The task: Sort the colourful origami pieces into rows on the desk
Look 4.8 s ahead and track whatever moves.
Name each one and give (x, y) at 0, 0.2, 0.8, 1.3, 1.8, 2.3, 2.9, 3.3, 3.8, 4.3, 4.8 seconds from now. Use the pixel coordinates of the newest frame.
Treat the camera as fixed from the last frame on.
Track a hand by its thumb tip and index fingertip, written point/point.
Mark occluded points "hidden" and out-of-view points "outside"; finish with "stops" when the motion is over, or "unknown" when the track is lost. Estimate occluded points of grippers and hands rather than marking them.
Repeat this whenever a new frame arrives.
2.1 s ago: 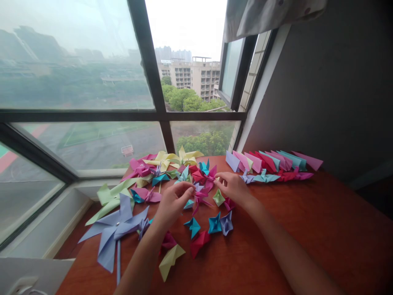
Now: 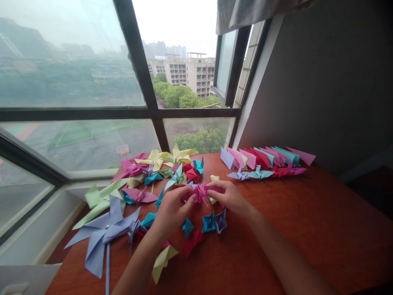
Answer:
pink paper crane: (200, 192) (201, 192) (199, 192) (194, 188) (198, 188) (200, 184) (207, 188) (208, 187) (198, 185) (201, 187) (229, 162)
left hand: (196, 195)/(197, 199) (197, 196)/(198, 200) (196, 192)/(196, 197) (191, 188)/(187, 197) (197, 191)/(194, 200) (198, 192)/(196, 200) (201, 196)/(200, 203) (201, 196)/(198, 204) (196, 191)/(193, 198) (198, 193)/(197, 198) (200, 195)/(199, 203)
right hand: (206, 193)/(202, 190) (206, 193)/(203, 192) (215, 186)/(215, 192) (214, 191)/(214, 197) (204, 195)/(203, 195) (210, 189)/(208, 189) (213, 180)/(212, 185) (220, 176)/(220, 182) (230, 170)/(229, 175) (207, 189)/(206, 190) (236, 167)/(236, 167)

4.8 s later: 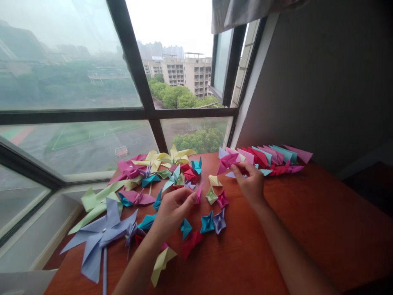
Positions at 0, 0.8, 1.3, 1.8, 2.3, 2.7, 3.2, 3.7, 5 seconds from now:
pink paper crane: (227, 161) (317, 163) (310, 165) (309, 167) (322, 169) (310, 166) stops
right hand: (233, 166)/(233, 167) (322, 171)/(324, 171) (313, 169)/(314, 169) (313, 171)/(313, 170) (327, 175)/(325, 173) (314, 171)/(314, 170) (311, 170)/(311, 169) (310, 170)/(311, 170) (280, 162)/(277, 162)

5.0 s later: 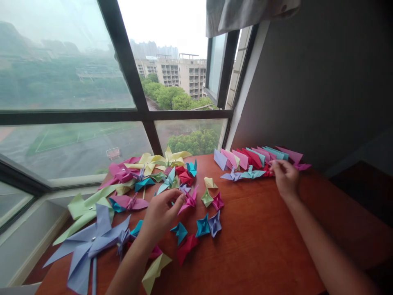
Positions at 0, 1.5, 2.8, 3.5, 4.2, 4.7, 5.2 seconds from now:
pink paper crane: (190, 201) (197, 191) (201, 201) (199, 199) (201, 193) (198, 193) (200, 190)
left hand: (188, 195)/(188, 202) (196, 200)/(194, 208) (198, 205)/(197, 210) (193, 203)/(189, 210) (188, 196)/(185, 205) (191, 196)/(189, 205) (195, 197)/(194, 206)
right hand: (273, 163)/(271, 164) (208, 193)/(203, 188) (206, 204)/(202, 206) (218, 191)/(218, 199) (219, 184)/(221, 191) (221, 181)/(220, 181) (211, 191)/(210, 195)

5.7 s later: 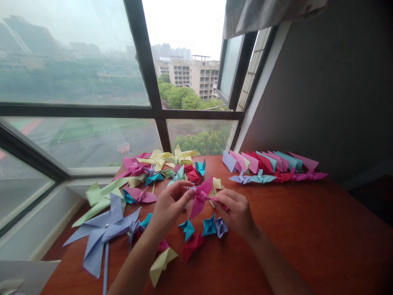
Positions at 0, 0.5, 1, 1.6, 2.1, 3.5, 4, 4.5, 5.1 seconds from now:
pink paper crane: (201, 195) (200, 197) (200, 197) (201, 196) (202, 197) (258, 185) (257, 189) stops
left hand: (195, 191)/(194, 189) (198, 196)/(197, 194) (198, 195)/(195, 195) (200, 197)/(197, 195) (201, 197)/(197, 198) (196, 192)/(196, 191) (196, 193)/(196, 192) stops
right hand: (216, 202)/(212, 202) (214, 205)/(209, 205) (214, 204)/(209, 204) (215, 204)/(209, 204) (214, 204)/(209, 205) (269, 188)/(270, 188) (261, 192)/(262, 191) stops

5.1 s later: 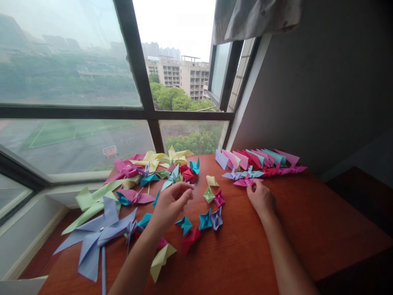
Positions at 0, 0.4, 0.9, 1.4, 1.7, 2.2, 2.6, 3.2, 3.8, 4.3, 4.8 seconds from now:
teal paper crane: (195, 166) (195, 166) (195, 166) (195, 166) (195, 166) (195, 166) (195, 166) (198, 172) (195, 184) (192, 185) (197, 188)
left hand: (194, 191)/(194, 191) (194, 191)/(195, 191) (195, 192)/(195, 192) (194, 192)/(195, 192) (192, 192)/(193, 193) (183, 189)/(186, 192) (184, 191)/(188, 191) (185, 188)/(188, 189) (193, 191)/(194, 193) (189, 190)/(190, 193) (192, 193)/(194, 195)
right hand: (250, 185)/(251, 186) (250, 186)/(250, 186) (250, 186)/(250, 186) (250, 186)/(252, 184) (251, 182)/(251, 181) (214, 185)/(212, 186) (199, 165)/(199, 161) (205, 170)/(203, 171) (205, 190)/(202, 190) (212, 188)/(212, 183) (207, 188)/(205, 188)

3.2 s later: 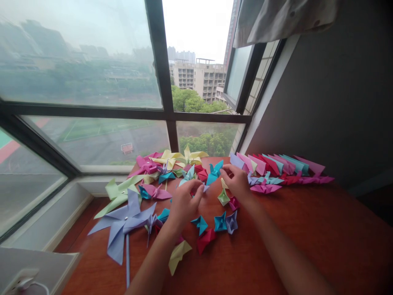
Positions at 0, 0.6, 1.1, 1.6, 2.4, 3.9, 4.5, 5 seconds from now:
teal paper crane: (214, 173) (213, 184) (209, 185) (213, 188) (215, 194) (215, 194) (216, 196) (218, 197)
left hand: (203, 187)/(205, 188) (211, 190)/(211, 193) (206, 189)/(207, 193) (209, 193)/(210, 195) (211, 197)/(212, 198) (211, 194)/(212, 196) (218, 197)/(215, 201) (215, 197)/(210, 202)
right hand: (222, 171)/(220, 172) (222, 191)/(219, 191) (230, 189)/(230, 185) (224, 190)/(222, 189) (221, 196)/(218, 198) (224, 194)/(222, 197) (225, 196)/(222, 199) (233, 189)/(230, 194)

